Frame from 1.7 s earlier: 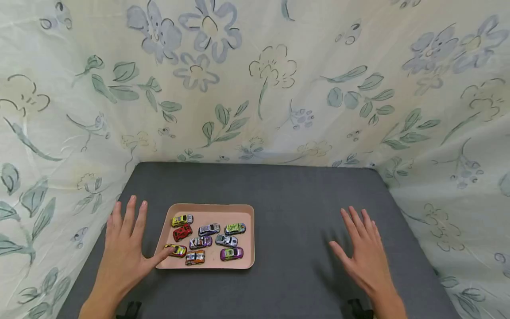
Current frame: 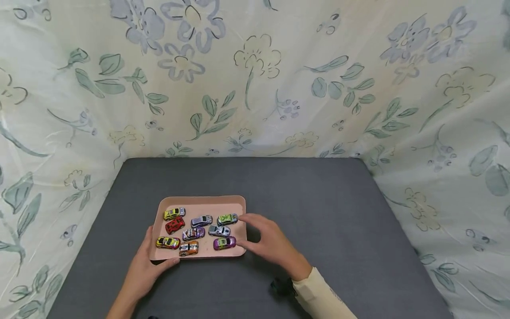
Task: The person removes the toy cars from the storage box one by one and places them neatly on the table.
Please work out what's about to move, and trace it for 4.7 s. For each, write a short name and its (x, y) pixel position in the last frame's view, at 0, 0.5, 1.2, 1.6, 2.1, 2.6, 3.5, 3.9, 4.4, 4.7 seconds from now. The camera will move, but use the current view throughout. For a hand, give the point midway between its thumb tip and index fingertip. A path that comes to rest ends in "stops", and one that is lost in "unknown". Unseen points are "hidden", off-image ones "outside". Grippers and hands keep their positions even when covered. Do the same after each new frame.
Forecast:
pink plastic tray: (199, 228) (204, 222) (204, 218) (205, 219) (205, 219) (207, 215) stops
purple and green toy car: (225, 243) (225, 243) (228, 232) (229, 233) (230, 232) (231, 228) (232, 226) (238, 221) (247, 218) (256, 214)
left hand: (165, 243) (170, 237) (171, 233) unknown
right hand: (238, 232) (235, 228) (231, 231) (230, 234) (231, 233) (231, 231) (233, 227) (240, 222) (249, 219) (258, 216)

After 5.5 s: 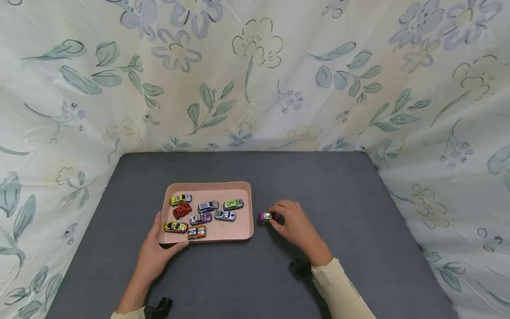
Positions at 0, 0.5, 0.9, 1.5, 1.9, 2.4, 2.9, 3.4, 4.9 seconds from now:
right hand: (271, 218) (270, 220) (270, 221) (258, 210) (247, 207) (236, 208) (229, 212) (228, 216) (230, 217)

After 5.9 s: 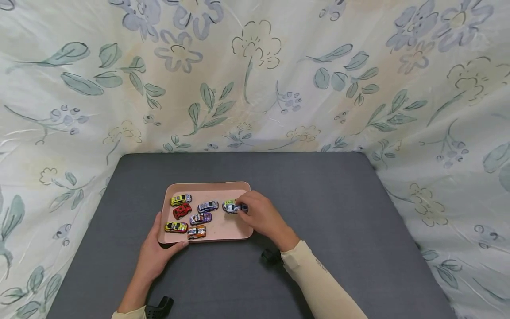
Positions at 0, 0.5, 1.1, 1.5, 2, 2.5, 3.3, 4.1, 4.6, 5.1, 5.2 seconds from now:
white and silver toy car: (237, 208) (245, 206) (260, 203) (265, 203) (265, 207) (264, 208) (265, 208) stops
right hand: (238, 209) (247, 207) (262, 205) (266, 205) (266, 207) (266, 208) (266, 207) (256, 200) (249, 197) (243, 196) (241, 196)

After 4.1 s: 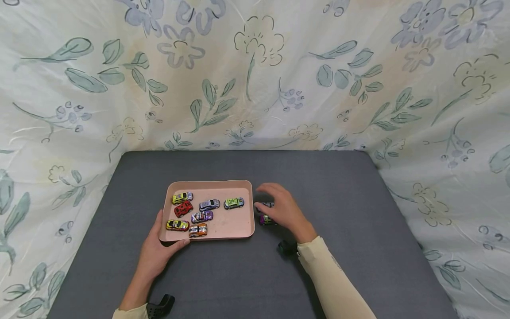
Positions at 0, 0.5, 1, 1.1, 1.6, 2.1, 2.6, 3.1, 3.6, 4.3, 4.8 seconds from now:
right hand: (258, 198) (251, 196) (244, 194) (243, 194) (238, 196) (233, 199) (232, 202) (232, 202) (233, 203) (232, 201) (235, 199)

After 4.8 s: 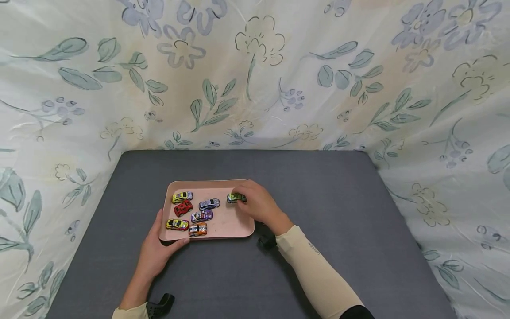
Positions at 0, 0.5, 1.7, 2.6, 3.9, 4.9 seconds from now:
lime green toy car: (237, 198) (243, 194) (255, 194) (262, 193) stops
right hand: (236, 198) (242, 195) (255, 194) (262, 193) (264, 195) (258, 190)

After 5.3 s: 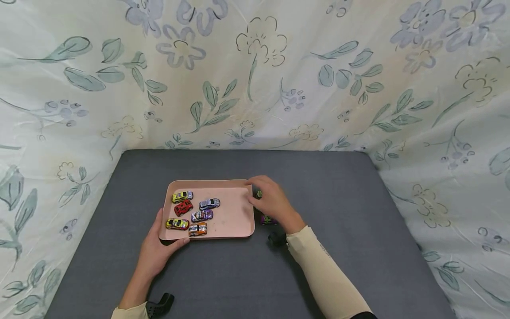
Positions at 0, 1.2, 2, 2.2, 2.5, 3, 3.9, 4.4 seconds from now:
orange and white toy car: (198, 229) (198, 229) (197, 229) (197, 229) (196, 229) (197, 229) (201, 222) (207, 216)
right hand: (247, 191) (199, 223) (193, 228) (193, 229) (193, 230) (193, 232) (197, 223) (205, 218)

